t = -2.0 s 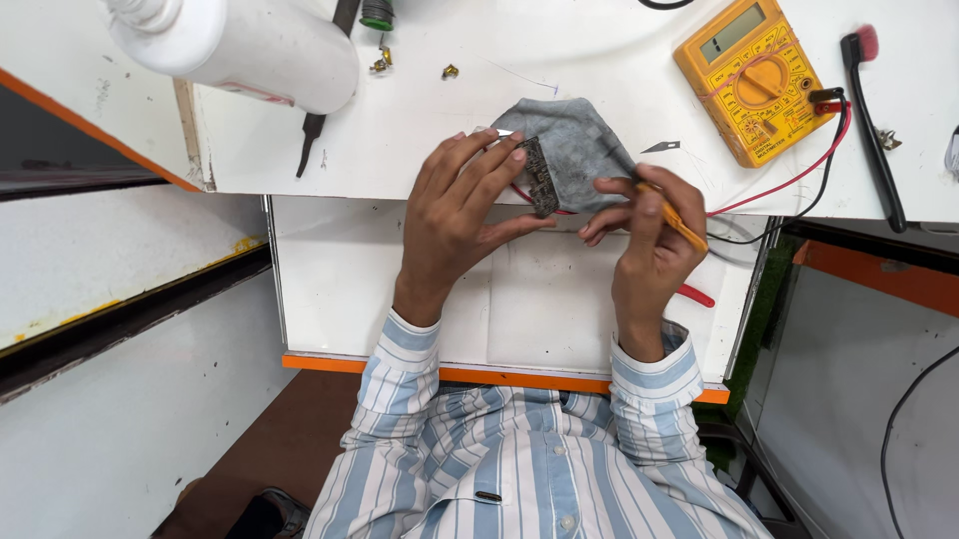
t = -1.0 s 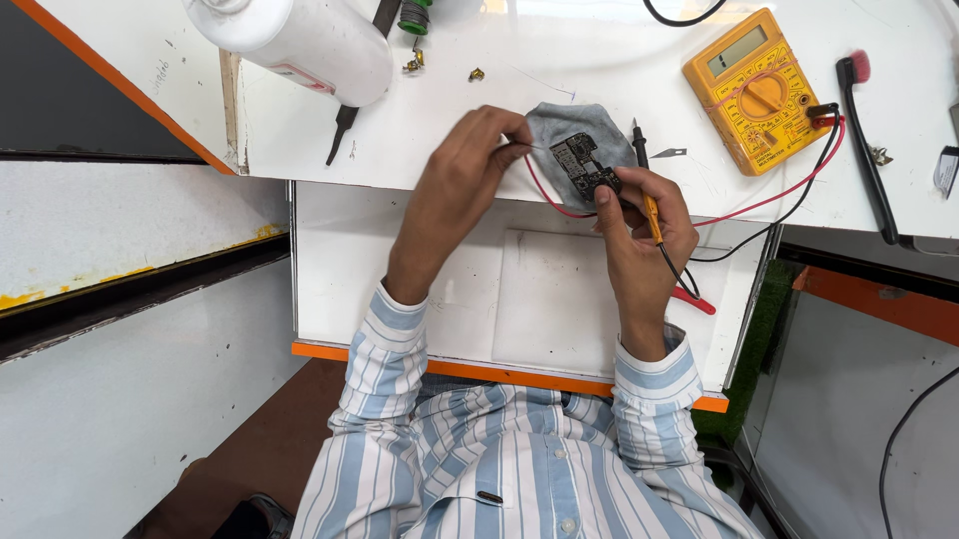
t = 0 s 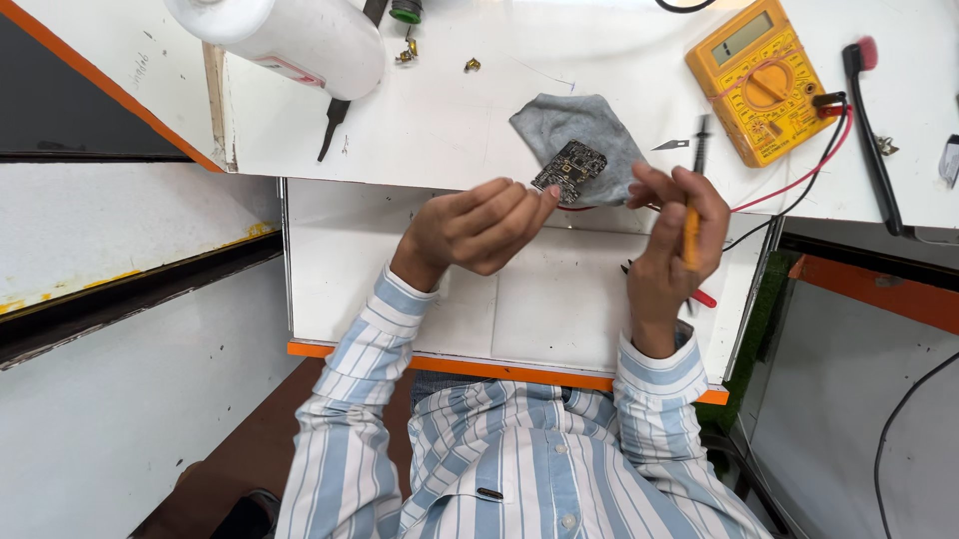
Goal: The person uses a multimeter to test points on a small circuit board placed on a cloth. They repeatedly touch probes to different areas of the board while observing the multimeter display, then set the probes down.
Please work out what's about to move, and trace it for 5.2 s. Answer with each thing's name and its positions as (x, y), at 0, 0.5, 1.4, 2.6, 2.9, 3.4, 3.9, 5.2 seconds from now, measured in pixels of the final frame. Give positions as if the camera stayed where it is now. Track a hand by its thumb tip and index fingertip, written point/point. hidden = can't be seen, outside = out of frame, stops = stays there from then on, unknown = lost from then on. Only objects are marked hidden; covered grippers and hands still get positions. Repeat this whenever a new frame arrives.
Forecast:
small black circuit board: (569, 171) (577, 187) (575, 204) (574, 202) (574, 201) (574, 201) (598, 180) (582, 146)
orange and black multimeter probe: (695, 202) (669, 187) (657, 188) (653, 191) (653, 191) (653, 190) (720, 201) (685, 205)
red multimeter test lead: (569, 208) hidden hidden hidden hidden hidden (560, 210) (542, 182)
left hand: (544, 199)/(556, 188) (547, 222)/(564, 212) (563, 231)/(571, 225) (552, 223)/(569, 223) (555, 226)/(569, 223) (555, 224)/(569, 224) (570, 167)/(562, 154) (532, 133)/(547, 110)
right hand: (670, 204)/(670, 174) (632, 186)/(645, 177) (620, 188)/(626, 186) (615, 190)/(619, 186) (616, 190)/(618, 186) (619, 187)/(620, 185) (714, 193)/(705, 183) (658, 192)/(668, 185)

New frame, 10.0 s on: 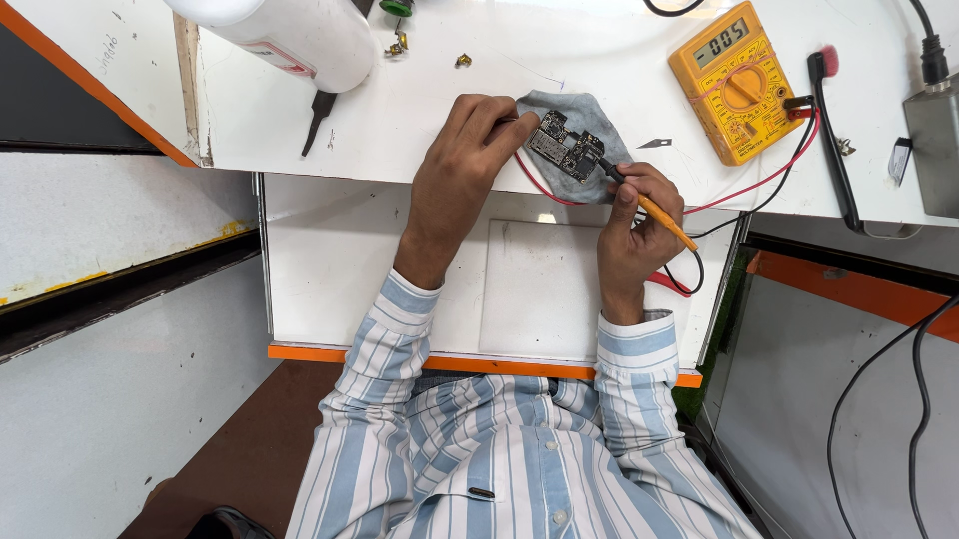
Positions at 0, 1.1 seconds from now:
orange and black multimeter probe: (646, 204) (650, 227)
red multimeter test lead: (533, 180) (550, 235)
left hand: (514, 142)/(534, 114) (529, 198)/(526, 178)
right hand: (623, 185)/(631, 177) (613, 207)/(594, 214)

